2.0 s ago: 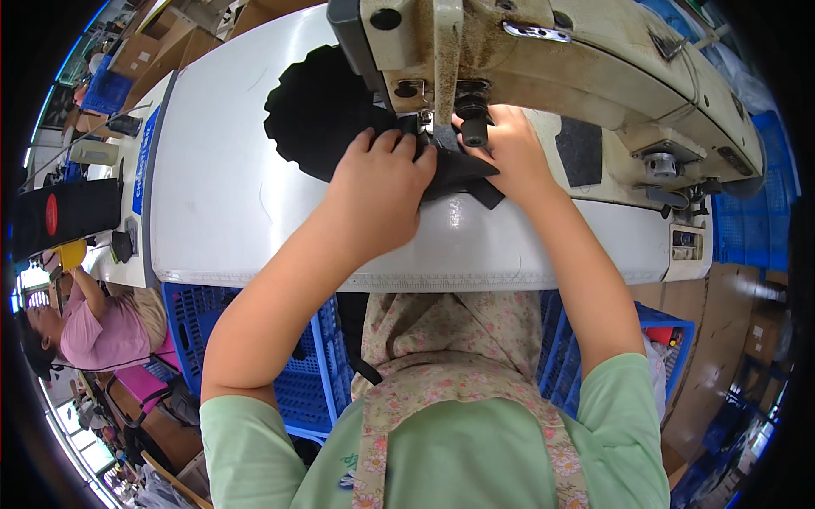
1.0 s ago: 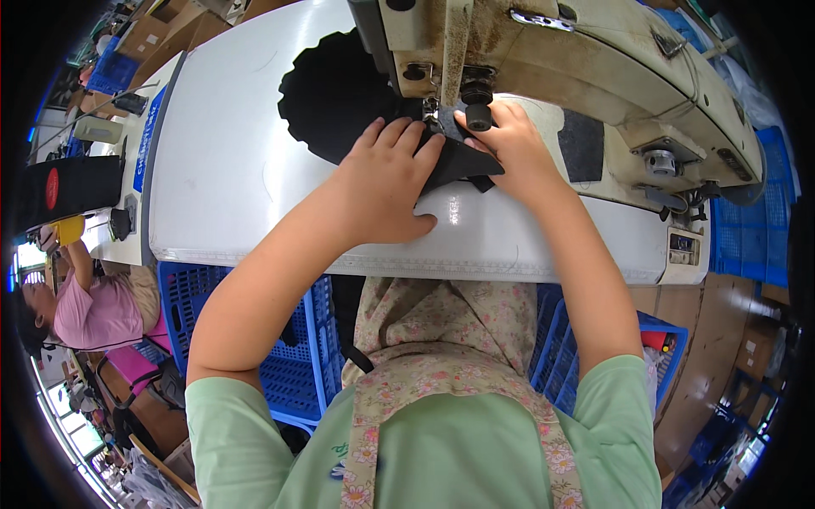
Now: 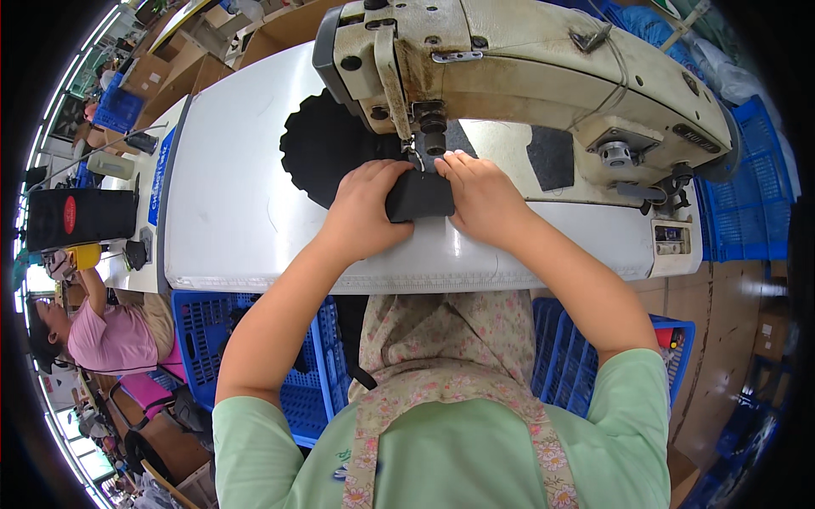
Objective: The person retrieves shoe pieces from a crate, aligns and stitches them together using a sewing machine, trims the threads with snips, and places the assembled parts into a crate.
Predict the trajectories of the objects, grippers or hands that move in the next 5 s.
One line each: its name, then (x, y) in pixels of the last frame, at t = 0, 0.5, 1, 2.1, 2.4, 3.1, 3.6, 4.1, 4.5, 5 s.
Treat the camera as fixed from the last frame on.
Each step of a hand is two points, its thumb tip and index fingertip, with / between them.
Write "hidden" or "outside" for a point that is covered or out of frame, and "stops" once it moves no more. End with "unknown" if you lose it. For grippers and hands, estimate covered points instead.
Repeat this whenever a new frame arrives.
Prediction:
left hand: (404, 222)/(408, 167) (413, 230)/(412, 170) (400, 226)/(408, 168) (365, 213)/(397, 165) (373, 205)/(398, 162) (377, 209)/(400, 175) (377, 204)/(399, 178) (392, 199)/(406, 174) (411, 190)/(414, 161) (421, 174)/(416, 155)
right hand: (454, 200)/(444, 161) (468, 156)/(453, 152) (450, 187)/(438, 177) (432, 203)/(419, 178) (436, 195)/(419, 171) (451, 181)/(422, 167) (440, 183)/(419, 174) (442, 181)/(422, 166) (458, 160)/(432, 151) (462, 149)/(428, 142)

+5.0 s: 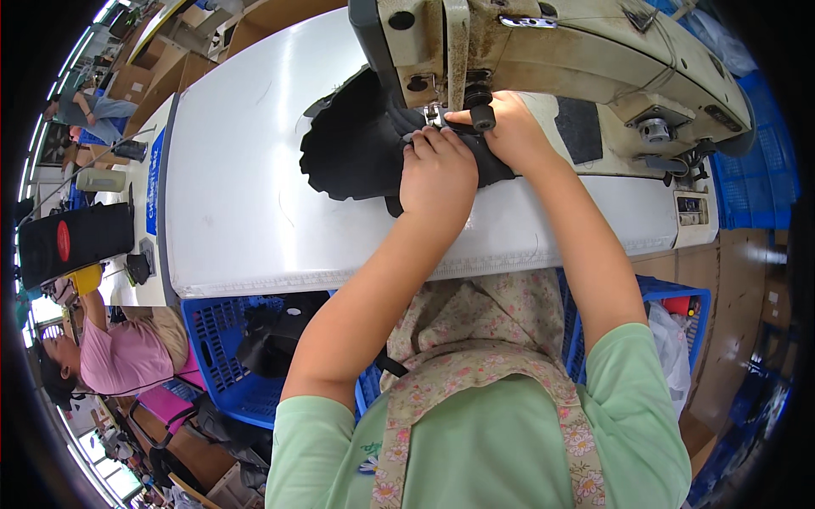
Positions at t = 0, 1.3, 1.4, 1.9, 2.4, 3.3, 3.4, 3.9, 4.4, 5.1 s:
black shoe upper: (386, 146) (375, 121) (375, 117) (376, 105) (350, 121) (394, 134) (392, 135) (392, 135) (386, 130) (383, 122)
left hand: (444, 150)/(438, 131) (393, 169)/(419, 132) (392, 165)/(419, 127) (381, 162)/(415, 118) (446, 182)/(420, 159) (399, 191)/(421, 147) (400, 191)/(421, 151) (403, 185)/(417, 149) (393, 183)/(414, 151) (388, 172)/(413, 145)
right hand: (484, 122)/(448, 116) (483, 150)/(454, 137) (483, 150)/(455, 136) (482, 150)/(453, 137) (479, 153)/(452, 136) (474, 178)/(450, 169) (473, 179)/(451, 169) (473, 183)/(450, 172) (474, 181)/(451, 169) (471, 175)/(448, 163)

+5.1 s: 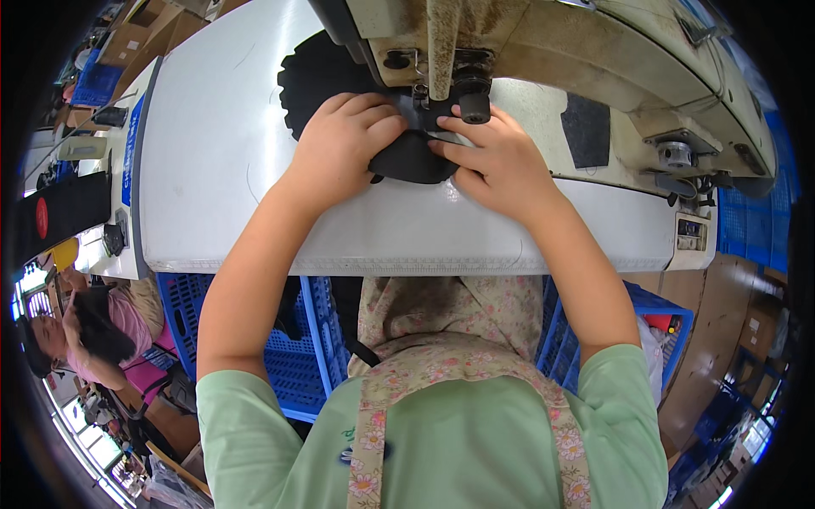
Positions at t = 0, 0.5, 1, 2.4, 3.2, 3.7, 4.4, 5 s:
black shoe upper: (369, 97) (370, 94) (367, 83) (335, 81) (417, 103) (444, 112) (440, 104) (452, 100)
left hand: (370, 151)/(400, 125) (373, 149)/(402, 120) (367, 127)/(395, 107) (398, 147)/(421, 121) (395, 147)/(396, 123) (396, 138)/(406, 122) (397, 138)/(411, 124) (399, 119)/(405, 110)
right hand: (462, 164)/(438, 147) (463, 161)/(438, 144) (459, 156)/(437, 134) (479, 127)/(460, 102) (473, 122)/(465, 98) (486, 151)/(454, 119) (483, 149)/(460, 121) (476, 144)/(452, 122)

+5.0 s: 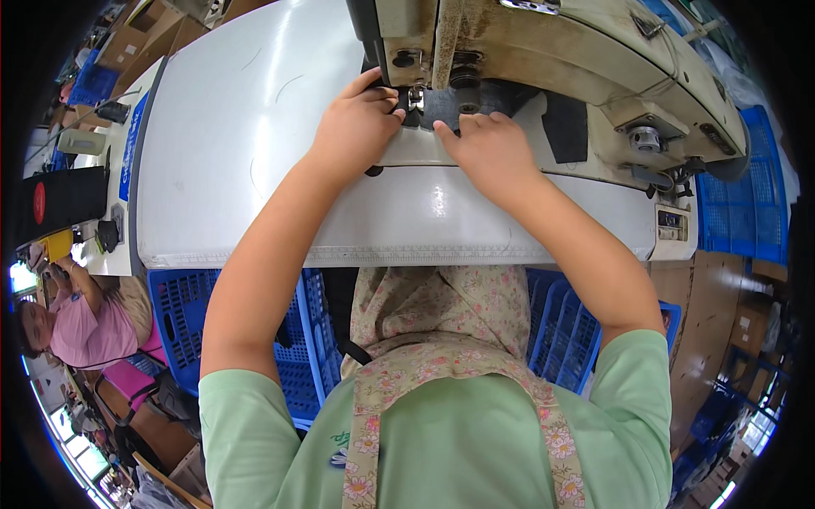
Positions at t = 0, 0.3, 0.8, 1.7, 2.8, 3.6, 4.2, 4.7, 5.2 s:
black shoe upper: (442, 104) (446, 98) (477, 92) (470, 91) (464, 99) (462, 94) (434, 91) (282, 91) (282, 100)
black thread snips: (671, 221) (671, 221) (671, 221) (671, 221) (671, 221) (671, 221) (674, 229) (658, 219) (392, 155)
left hand: (393, 122)/(398, 114) (398, 102)/(391, 107) (397, 97)/(389, 103) (394, 96)/(386, 99) (394, 97)/(388, 99) (383, 98)/(384, 96) (373, 100)/(386, 80) (349, 159)/(344, 151) (321, 156)/(319, 145)
right hand: (463, 145)/(441, 125) (445, 131)/(449, 128) (450, 126)/(433, 107) (440, 128)/(435, 110) (705, 169)/(712, 171) (731, 158)/(719, 159) (661, 227)/(661, 218) (637, 199)/(635, 185) (393, 169)/(391, 143)

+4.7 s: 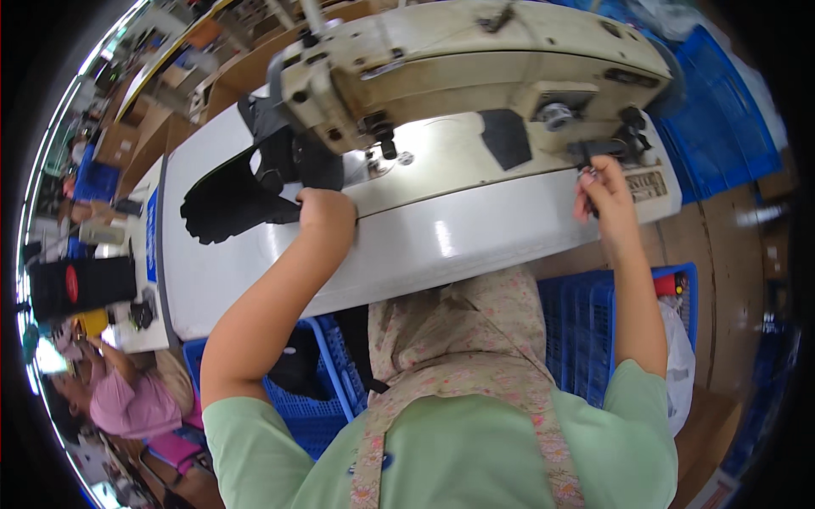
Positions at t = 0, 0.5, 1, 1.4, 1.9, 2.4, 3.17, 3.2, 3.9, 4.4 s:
black shoe upper: (267, 176) (269, 183) (270, 185) (270, 185) (257, 201) (254, 213) (253, 214) (254, 214) (256, 214) (184, 316)
black thread snips: (588, 181) (355, 208) (335, 202) (337, 200) (341, 217) (306, 208) (308, 214) (307, 215) (305, 215) (328, 241)
left hand: (335, 220)/(331, 215) (310, 222)/(307, 214) (314, 222)/(309, 214) (315, 221)/(309, 213) (296, 254)/(295, 240) (283, 274)/(285, 253) (282, 272)/(286, 251) (283, 272)/(286, 251) (284, 272)/(287, 251) (186, 365)/(185, 357)
right hand: (587, 174)/(583, 162) (366, 220)/(359, 199) (356, 211)/(347, 190) (360, 204)/(352, 188) (368, 222)/(357, 210) (353, 206)/(325, 188) (361, 203)/(330, 195) (361, 203)/(329, 195) (354, 201)/(323, 202) (367, 219)/(360, 191)

